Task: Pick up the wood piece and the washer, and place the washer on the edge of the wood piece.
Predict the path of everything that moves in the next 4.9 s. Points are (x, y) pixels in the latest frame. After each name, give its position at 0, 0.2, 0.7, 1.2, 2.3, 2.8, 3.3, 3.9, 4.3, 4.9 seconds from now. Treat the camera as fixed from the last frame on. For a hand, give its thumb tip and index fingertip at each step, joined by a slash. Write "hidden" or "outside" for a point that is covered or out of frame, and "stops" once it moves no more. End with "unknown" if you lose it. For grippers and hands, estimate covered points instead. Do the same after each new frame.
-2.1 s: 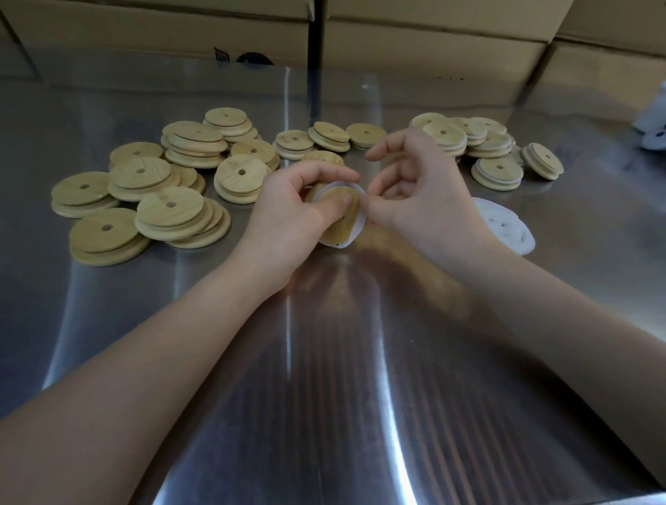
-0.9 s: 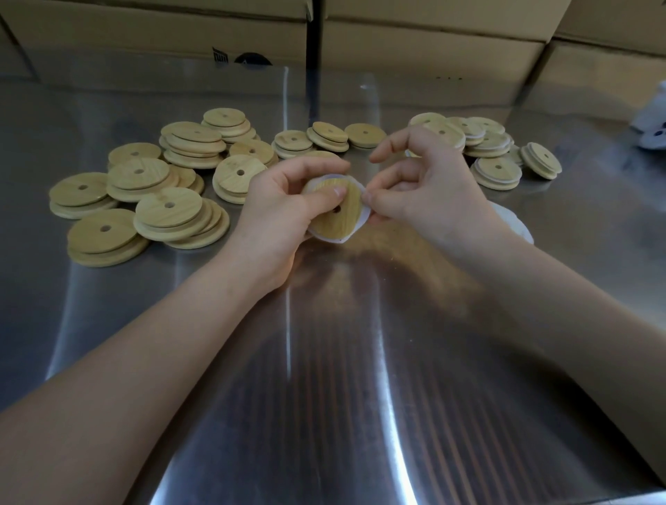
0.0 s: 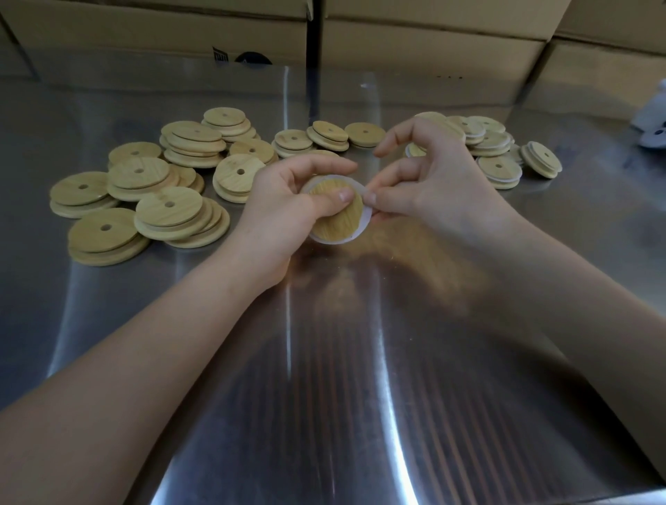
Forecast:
round wooden lid with hole: (335, 210) (333, 214) (335, 212) (333, 210) (333, 201) (344, 183) (350, 175) (350, 173) (381, 173) (407, 175)
translucent white ring washer: (338, 209) (336, 213) (337, 211) (335, 209) (333, 204) (344, 183) (350, 178) (350, 174) (380, 175) (407, 178)
left hand: (347, 197)/(354, 170) (347, 201)/(352, 177) (346, 199)/(346, 171) (343, 196)/(349, 171) (326, 174)/(343, 150) (318, 164)/(335, 164) (323, 156)/(341, 153) (335, 175)/(334, 152) (322, 173)/(327, 163) (338, 188)/(347, 194)
right hand: (364, 198)/(380, 157) (362, 201)/(376, 170) (359, 195)/(376, 158) (363, 189)/(384, 154) (349, 192)/(351, 175) (371, 172)/(354, 173) (376, 162)/(362, 173) (367, 172)/(361, 180) (392, 169)/(380, 162) (393, 176)/(405, 167)

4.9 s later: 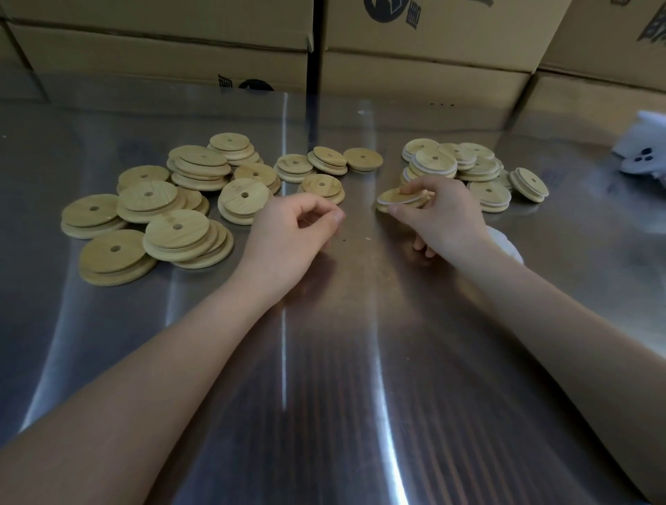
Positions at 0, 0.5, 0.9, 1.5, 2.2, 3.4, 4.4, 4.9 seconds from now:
round wooden lid with hole: (245, 200) (245, 200) (246, 197) (270, 213) (327, 222) (324, 214) (357, 224) (364, 225)
translucent white ring washer: hidden hidden hidden hidden hidden (464, 227) (361, 230) (362, 223)
left hand: (338, 213)/(346, 217) (339, 220)/(348, 225) (277, 226)/(257, 197) (287, 221)/(263, 208) (335, 246)/(321, 184) (345, 238)/(331, 178) (376, 226)/(367, 191) (363, 226)/(372, 180)
right hand: (390, 200)/(400, 192) (402, 200)/(418, 195) (416, 193)/(419, 171) (389, 220)/(377, 217) (380, 229)/(372, 232) (457, 214)/(444, 215) (366, 202)/(370, 203) (370, 195)/(372, 193)

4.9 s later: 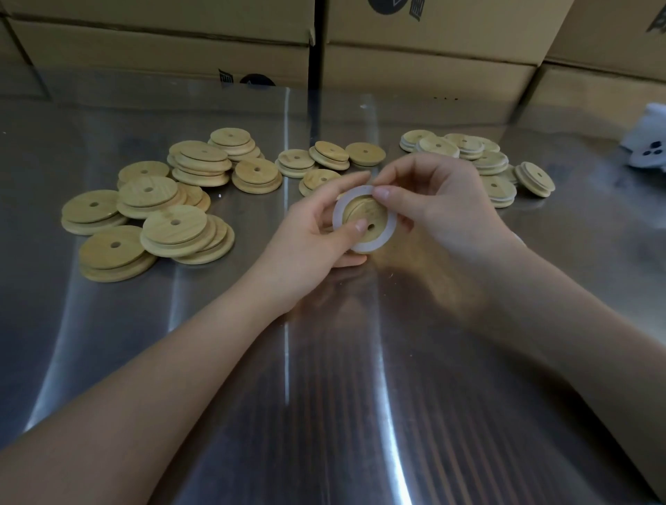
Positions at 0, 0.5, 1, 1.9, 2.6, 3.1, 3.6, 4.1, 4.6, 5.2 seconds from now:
round wooden lid with hole: (366, 221) (364, 216) (361, 218) (359, 218) (361, 220) (349, 211) (340, 211) (341, 222) (339, 218) (344, 224)
translucent white ring washer: (364, 219) (363, 214) (366, 220) (362, 214) (362, 222) (349, 206) (342, 207) (343, 223) (341, 216) (346, 223)
left hand: (366, 222)/(374, 174) (358, 205)/(363, 181) (352, 200)/(345, 205) (343, 202)/(343, 192) (357, 217)/(363, 195) (342, 205)/(343, 185) (338, 207)/(346, 173) (350, 208)/(359, 177) (338, 208)/(350, 180) (345, 212)/(365, 186)
right hand: (373, 190)/(375, 187) (378, 192)/(378, 189) (377, 195)/(376, 193) (381, 194)/(371, 188) (383, 200)/(371, 194) (375, 197)/(372, 190) (370, 201)/(355, 185) (364, 211)/(370, 191) (373, 216)/(384, 191) (374, 220)/(384, 190)

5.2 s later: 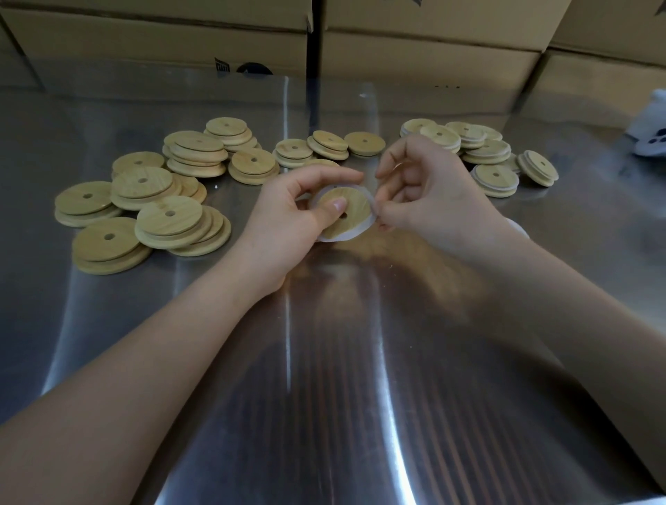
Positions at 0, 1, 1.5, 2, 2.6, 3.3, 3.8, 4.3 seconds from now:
left hand: (343, 202)/(364, 175) (351, 211)/(361, 177) (344, 207)/(358, 183) (348, 206)/(345, 181) (341, 204)/(356, 177) (350, 212)/(344, 186) (346, 206)/(347, 178) (344, 209)/(348, 176)
right hand: (373, 210)/(384, 179) (371, 200)/(383, 162) (365, 194)/(378, 166) (361, 192)/(377, 159) (369, 196)/(386, 152) (347, 210)/(364, 167) (363, 198)/(383, 155) (360, 198)/(379, 168)

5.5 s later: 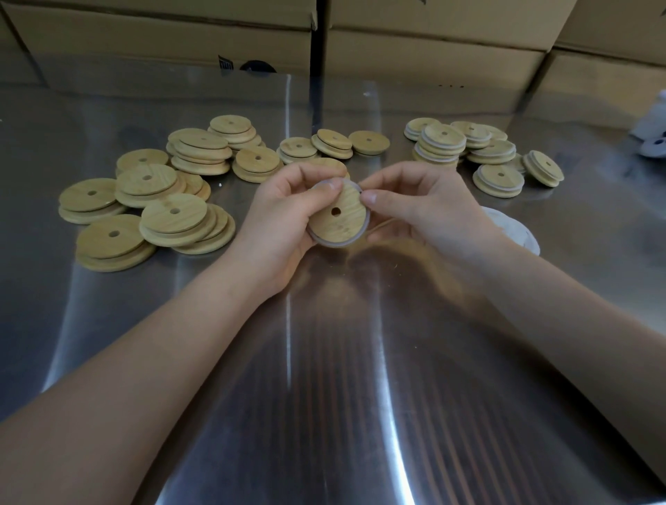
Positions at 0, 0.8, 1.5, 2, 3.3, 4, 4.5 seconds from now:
round wooden lid with hole: (337, 211) (337, 213) (360, 189) (360, 197) (485, 167) (479, 171) (475, 171)
translucent white ring washer: (338, 213) (337, 215) (359, 191) (359, 199) (485, 169) (479, 173) (474, 173)
left hand: (339, 188)/(342, 178) (329, 183)/(338, 180) (359, 210)/(346, 158) (354, 215)/(346, 163) (332, 202)/(349, 197) (335, 206)/(355, 203) (276, 209)/(251, 178)
right hand: (361, 198)/(359, 194) (359, 200)/(360, 195) (382, 176)/(371, 166) (377, 187)/(372, 176) (506, 145)/(501, 145) (476, 171)/(492, 160) (488, 168)/(492, 156)

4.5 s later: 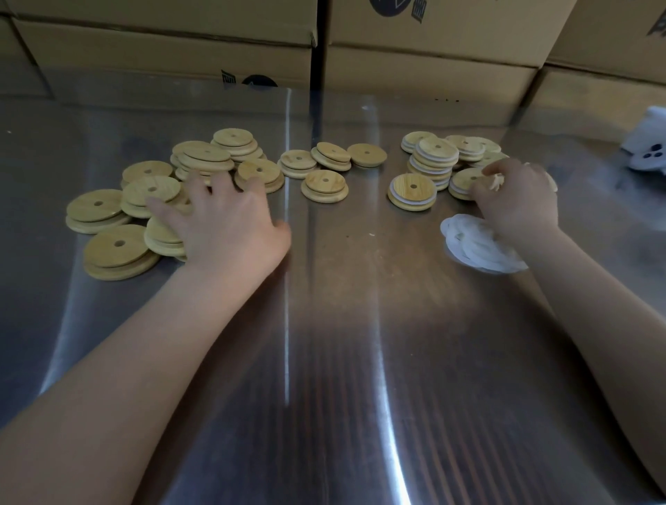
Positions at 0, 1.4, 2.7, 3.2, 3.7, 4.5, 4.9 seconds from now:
round wooden lid with hole: (177, 229) (316, 239) (311, 239) (310, 238) (317, 234) (339, 221) (351, 228)
translucent white ring washer: hidden hidden (469, 237) (476, 228) (461, 207) (377, 218) (361, 220)
left hand: (276, 220)/(252, 189) (347, 246)/(344, 203) (342, 234)/(322, 212) (341, 234)/(320, 211) (353, 244)/(339, 192) (341, 203)/(345, 189) (350, 186)/(364, 189)
right hand: (481, 181)/(485, 169) (458, 222)/(447, 225) (477, 229)/(454, 228) (469, 222)/(463, 214) (465, 191)/(473, 185) (391, 196)/(390, 191) (371, 193)/(370, 196)

